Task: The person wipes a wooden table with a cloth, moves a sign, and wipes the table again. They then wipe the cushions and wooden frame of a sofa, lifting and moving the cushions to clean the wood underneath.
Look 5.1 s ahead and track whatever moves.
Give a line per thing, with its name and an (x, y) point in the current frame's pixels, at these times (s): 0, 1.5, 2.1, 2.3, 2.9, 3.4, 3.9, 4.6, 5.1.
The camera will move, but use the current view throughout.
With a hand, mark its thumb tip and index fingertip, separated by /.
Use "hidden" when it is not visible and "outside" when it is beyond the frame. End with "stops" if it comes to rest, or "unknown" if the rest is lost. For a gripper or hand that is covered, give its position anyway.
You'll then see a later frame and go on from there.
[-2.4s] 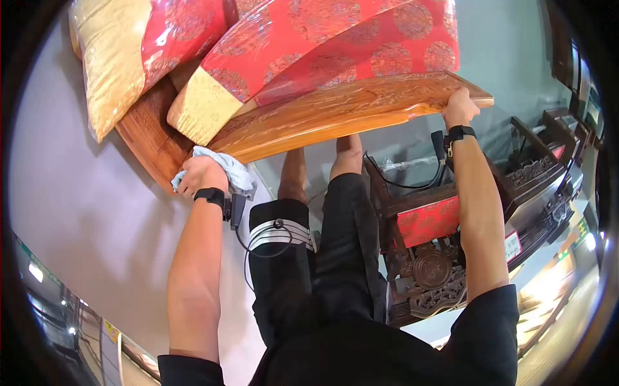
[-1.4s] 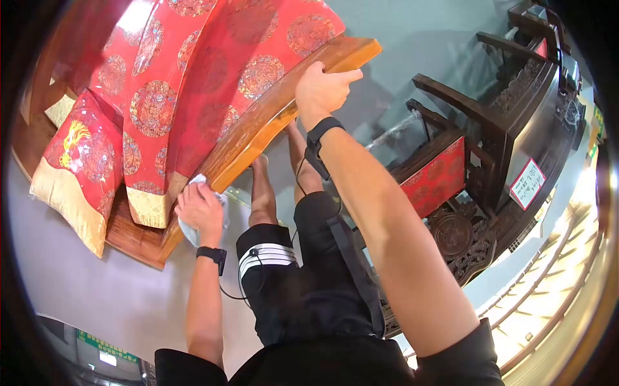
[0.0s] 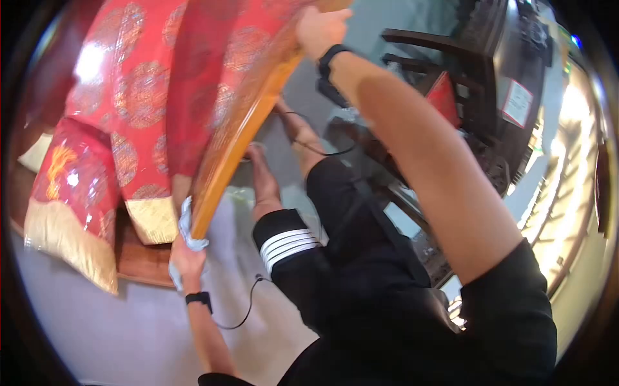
light blue cleaning cloth: (188, 236) (337, 5) outside outside outside outside (301, 4) outside outside
left hand: (200, 243)/(190, 230) (353, 9)/outside outside outside (354, 1)/outside (358, 4)/outside outside outside/(318, 2) outside
right hand: (310, 10)/(340, 16) (385, 53)/(378, 57) (369, 4)/outside outside outside outside outside unknown

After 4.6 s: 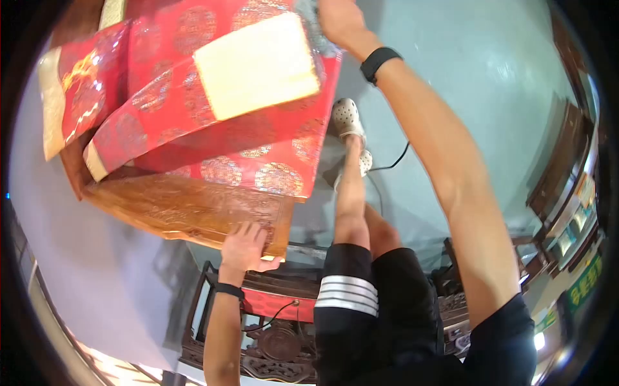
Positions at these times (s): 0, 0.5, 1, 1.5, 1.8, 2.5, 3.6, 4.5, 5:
light blue cleaning cloth: (311, 23) (310, 7) (309, 8) (310, 9) (312, 11) (227, 126) hidden hidden hidden
long red bolster cushion with gold ends: (174, 106) (174, 106) (167, 106) (156, 160) (157, 165) (166, 170) (148, 131) stops
left hand: (280, 257)/(260, 236) (257, 148)/(237, 119) (272, 25)/(263, 42) (268, 167)/(261, 157) (207, 155)/(194, 140) (218, 162)/(206, 148) (195, 37)/(176, 34) unknown
right hand: (324, 11)/outside outside (316, 0)/outside (315, 3)/outside (318, 4)/outside (236, 130)/(230, 124) unknown

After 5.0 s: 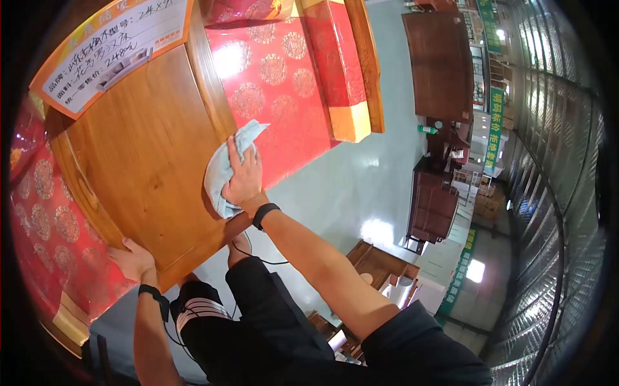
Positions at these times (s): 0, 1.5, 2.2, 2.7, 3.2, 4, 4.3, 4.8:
light blue cleaning cloth: (227, 168) (222, 187) (159, 107) (154, 100) (195, 143) (212, 174) (189, 108) (179, 46)
right hand: (231, 179)/(236, 136) (226, 190)/(222, 158) (166, 112)/(136, 97) (164, 98)/(130, 87) (194, 145)/(200, 111) (217, 184)/(200, 153) (193, 109)/(180, 80) (180, 27)/(177, 8)

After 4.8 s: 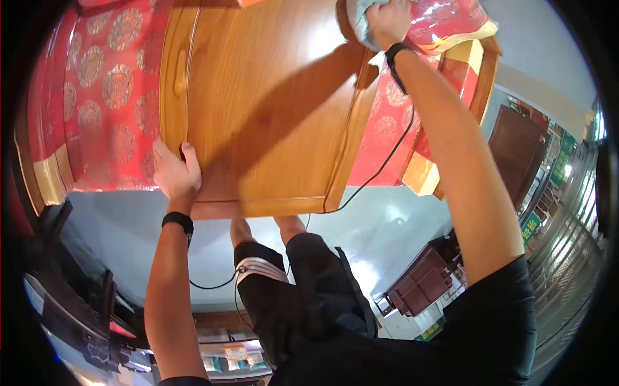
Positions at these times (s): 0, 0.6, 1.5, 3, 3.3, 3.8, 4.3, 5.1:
light blue cleaning cloth: (366, 17) (353, 99) (338, 164) (380, 156) (400, 133) (350, 139) (438, 179) (427, 165)
left hand: (185, 143)/(163, 137) (178, 134)/(159, 130) (244, 141)/(237, 123) (347, 112)/(347, 91) (353, 114)/(353, 93) (350, 111)/(348, 91) (339, 101)/(333, 81) (366, 111)/(369, 93)
right hand: (380, 5)/outside (363, 78)/(380, 62) (337, 164)/(358, 146) (374, 170)/(380, 153) (394, 130)/(410, 128) (340, 155)/(349, 138) (431, 180)/(442, 176) (418, 169)/(433, 161)

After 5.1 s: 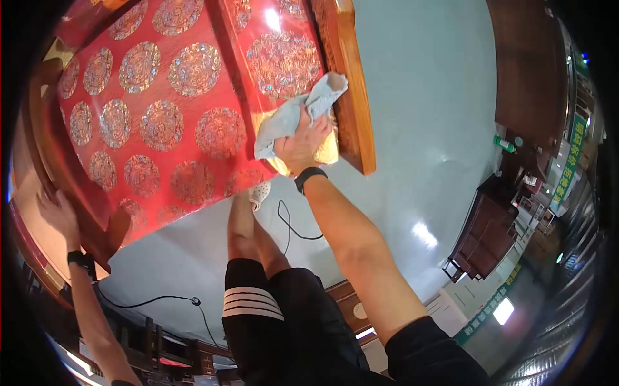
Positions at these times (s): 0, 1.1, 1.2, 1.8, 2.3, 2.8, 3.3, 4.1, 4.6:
light blue cleaning cloth: (295, 116) (344, 157) (380, 100) (318, 65) (339, 162) (363, 70) (313, 11) outside outside
left hand: (55, 187)/(43, 178) (278, 30)/outside (275, 30)/outside (265, 20)/outside (288, 18)/outside (297, 17)/outside (301, 141)/(284, 108) (255, 8)/(208, 5) outside
right hand: (282, 134)/(302, 100) (356, 174)/(348, 133) (391, 110)/(378, 94) (323, 58)/(314, 55) (340, 153)/(332, 150) (358, 60)/(354, 46) (302, 7)/outside outside unknown

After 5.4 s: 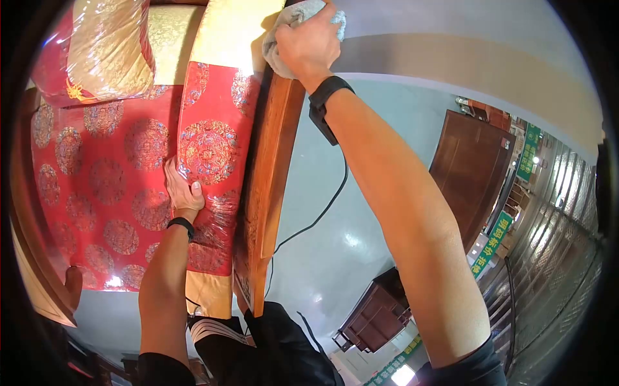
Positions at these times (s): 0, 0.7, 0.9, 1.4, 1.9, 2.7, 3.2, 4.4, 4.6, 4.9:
light blue cleaning cloth: (293, 35) (301, 12) (303, 13) (288, 23) (298, 5) (292, 13) (297, 18) (198, 69) (216, 12) (216, 16)
left hand: (199, 179)/(174, 154) (199, 179)/(173, 157) (194, 181)/(166, 164) (193, 178)/(170, 169) (219, 165)/(217, 176) (216, 137)/(217, 153) (224, 138)/(225, 146) (225, 131)/(222, 137) (219, 125)/(218, 130) (215, 118)/(215, 126)
right hand: (288, 24)/(329, 10) (289, 8)/(329, 1) (291, 9)/outside outside (284, 4)/outside (285, 3)/outside (294, 6)/outside (208, 73)/(177, 71) (231, 26)/(187, 16) (225, 38)/(185, 25)

